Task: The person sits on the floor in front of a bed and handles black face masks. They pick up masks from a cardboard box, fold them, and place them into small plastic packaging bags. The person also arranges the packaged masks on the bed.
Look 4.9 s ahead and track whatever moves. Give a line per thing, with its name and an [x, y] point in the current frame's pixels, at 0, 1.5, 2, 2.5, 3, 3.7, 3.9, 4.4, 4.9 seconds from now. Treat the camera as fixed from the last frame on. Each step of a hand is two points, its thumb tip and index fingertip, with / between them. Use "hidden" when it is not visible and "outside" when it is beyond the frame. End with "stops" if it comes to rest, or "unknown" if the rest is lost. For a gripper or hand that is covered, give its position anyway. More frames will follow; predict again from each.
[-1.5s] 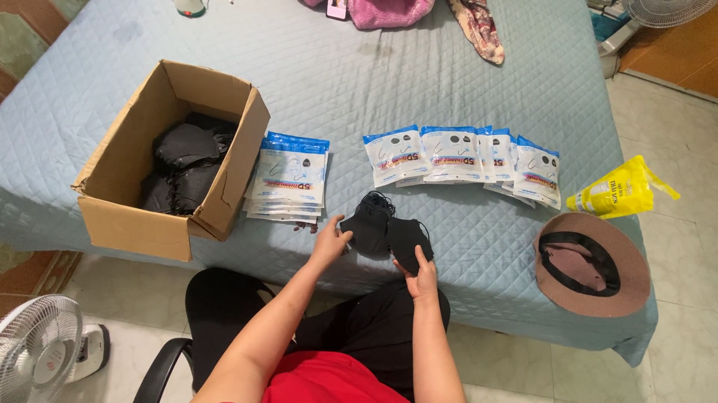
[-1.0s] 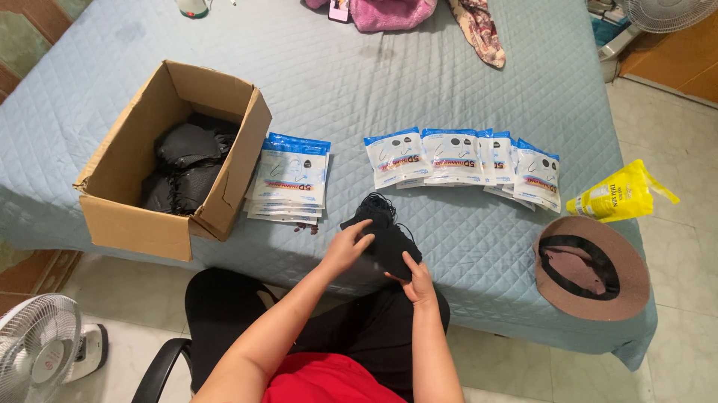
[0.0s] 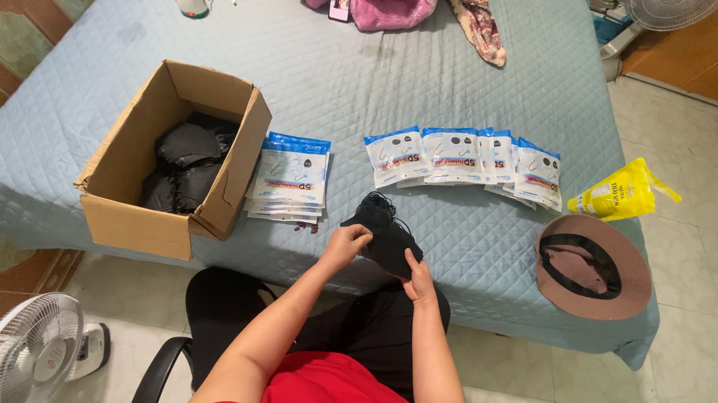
stack of black face masks: [393, 251] [406, 245] [392, 249] [392, 250] [390, 251] [392, 251] [424, 239] [408, 244] [395, 249]
stack of black face masks: [371, 214] [369, 227] [376, 220] [376, 220] [376, 220] [376, 220] [376, 220] [373, 230] [374, 227]
left hand: [370, 237]/[371, 236] [348, 226]/[346, 218] [374, 232]/[374, 224] [378, 240]/[373, 230] [369, 236]/[371, 233] [359, 212]/[359, 205] [352, 217]/[353, 212] [348, 225]/[344, 216] [379, 245]/[380, 236]
right hand: [405, 248]/[400, 242] [421, 243]/[407, 242] [404, 248]/[397, 245] [396, 249]/[394, 244] [410, 244]/[398, 243] [403, 249]/[404, 243] [435, 246]/[432, 245] [422, 244]/[419, 243] [411, 246]/[414, 251]

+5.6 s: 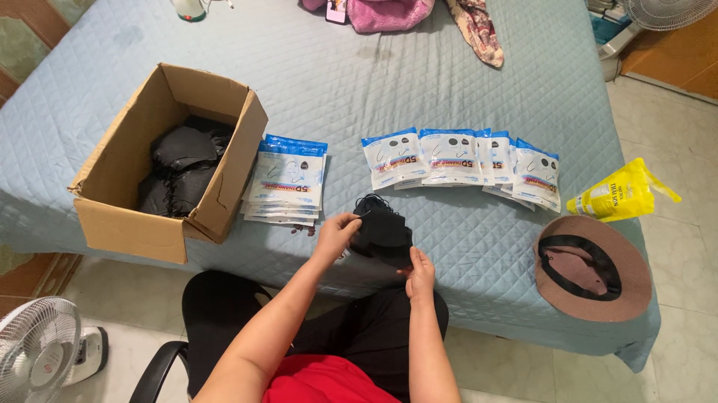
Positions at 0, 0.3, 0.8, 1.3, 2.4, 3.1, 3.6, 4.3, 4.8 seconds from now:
stack of black face masks: [393, 249] [418, 241] [405, 241] [388, 249] hidden hidden hidden hidden hidden
stack of black face masks: [368, 213] [368, 213] [367, 229] [368, 217] [376, 233] [366, 228] [341, 239] [276, 292] [266, 295]
left hand: [360, 222]/[362, 220] [351, 219]/[353, 211] [345, 230]/[344, 221] [372, 243]/[374, 236] [368, 239]/[357, 227] [364, 223]/[355, 226] [339, 256]/[341, 231] [276, 291]/[282, 281] [266, 295]/[271, 284]
right hand: [413, 248]/[411, 250] [434, 248]/[429, 252] [423, 247]/[421, 249] [408, 249]/[408, 249] [371, 250]/[396, 241] [372, 238]/[380, 228] [351, 236]/[363, 231] [278, 216]/[280, 210] [293, 196]/[296, 202]

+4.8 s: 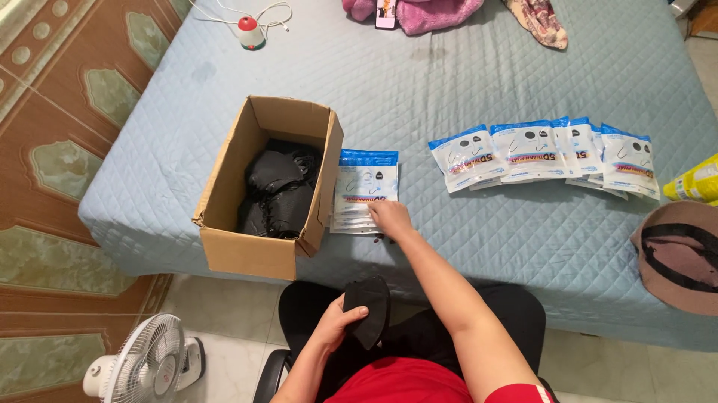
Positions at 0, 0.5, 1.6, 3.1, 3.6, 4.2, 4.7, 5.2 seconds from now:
stack of black face masks: [367, 310] [370, 303] [428, 304] hidden hidden hidden hidden hidden
white and blue plastic mask bag: [368, 180] [404, 178] [457, 272] [465, 267] [459, 271] [474, 325] [454, 328] [474, 267]
left hand: [367, 310]/[366, 298] [370, 303]/[369, 287] [428, 300]/[435, 263] [458, 297]/[455, 271] [469, 295]/[469, 283] [458, 334]/[482, 279] [445, 309]/[436, 309] [442, 276]/[450, 275]
right hand: [371, 209]/[374, 214] [423, 188]/[425, 191] [465, 283]/[466, 286] [459, 309]/[458, 312] [470, 301]/[471, 311] [481, 307]/[487, 317] [474, 316]/[458, 307] [511, 290]/[508, 266]

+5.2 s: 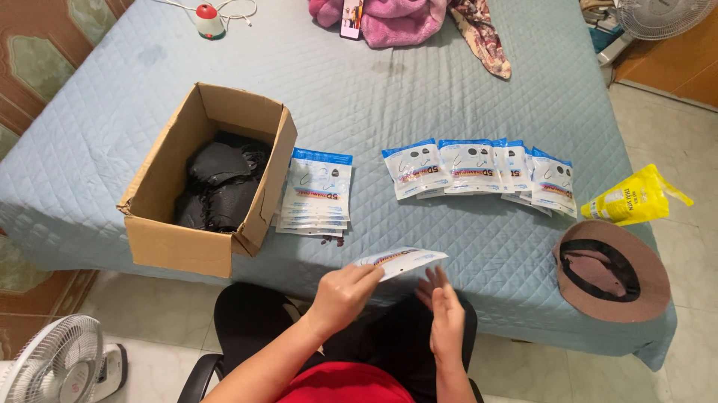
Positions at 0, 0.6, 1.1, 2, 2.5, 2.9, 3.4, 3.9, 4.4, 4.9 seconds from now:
white and blue plastic mask bag: [399, 263] [385, 298] [378, 300] [506, 171] stops
bunch of black face masks: [219, 163] [219, 163] [219, 163] [219, 163] [219, 163] [219, 163] [219, 163] [219, 163] [219, 163] [239, 171]
left hand: [373, 273]/[381, 272] [354, 251]/[345, 230] [344, 254]/[334, 277] [315, 284]/[320, 299] [333, 290]/[336, 301] [341, 306]/[343, 316] [319, 314]/[323, 325] [306, 309]/[311, 316] [275, 266]/[280, 266] [241, 158]/[233, 154]
right hand: [438, 289]/[438, 267] [414, 301]/[397, 299] [406, 301]/[400, 313] [507, 182]/[506, 183] [485, 204]/[477, 197] outside/[481, 400] outside [371, 256]/[368, 254] [369, 255]/[371, 253] [384, 246]/[382, 243]

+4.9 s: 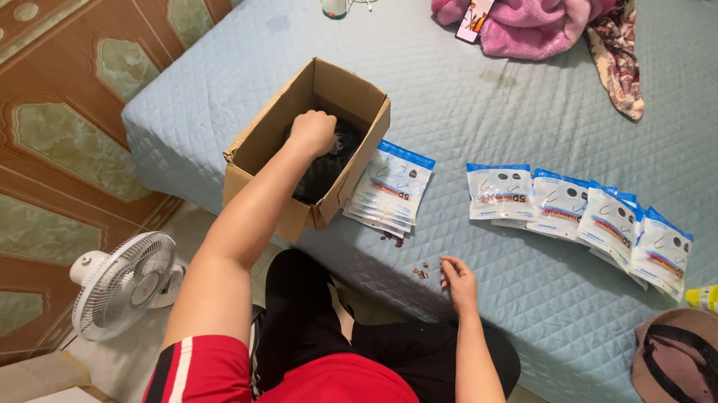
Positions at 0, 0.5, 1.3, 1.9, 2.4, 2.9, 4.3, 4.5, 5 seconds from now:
bunch of black face masks: [328, 148] [306, 138] [293, 95] [301, 102] [451, 264] [454, 281] [437, 284] [464, 292] [448, 298]
black face mask: hidden hidden hidden hidden hidden hidden [471, 242] [472, 281] hidden
left hand: [333, 136]/[327, 130] [332, 156]/[322, 132] [286, 104]/[290, 81] [283, 121]/[280, 68] [435, 295]/[461, 298] [378, 151]/[379, 141] [451, 246]/[465, 242] [450, 289]/[461, 294] [440, 276]/[452, 274]
right hand: [444, 261]/[442, 257] [434, 260]/[439, 262] [436, 258]/[431, 258] [449, 255]/[446, 251] [496, 262]/[453, 253] [474, 282]/[466, 280] [464, 285]/[450, 281] [486, 283]/[463, 277] [482, 290]/[453, 283]

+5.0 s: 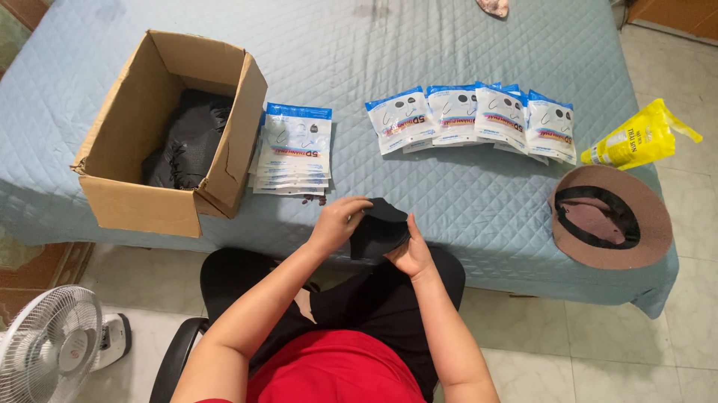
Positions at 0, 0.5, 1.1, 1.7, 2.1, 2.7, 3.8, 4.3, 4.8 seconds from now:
bunch of black face masks: [379, 229] [395, 226] [393, 213] [398, 200] [390, 207] [403, 209] [403, 207] [431, 201] [419, 202]
left hand: [363, 211]/[373, 205] [374, 232]/[384, 231] [386, 212]/[379, 201] [392, 221]/[384, 189] [393, 199]/[382, 173] [382, 202]/[370, 193] [376, 203]/[375, 191] [360, 192]/[358, 182] [360, 192]/[361, 180]
right hand: [410, 212]/[383, 215] [425, 214]/[398, 215] [410, 210]/[403, 205] [393, 213]/[408, 201] [391, 214]/[393, 216] [411, 200]/[395, 201] [415, 200]/[399, 201] [444, 194]/[430, 195] [427, 195]/[414, 195]

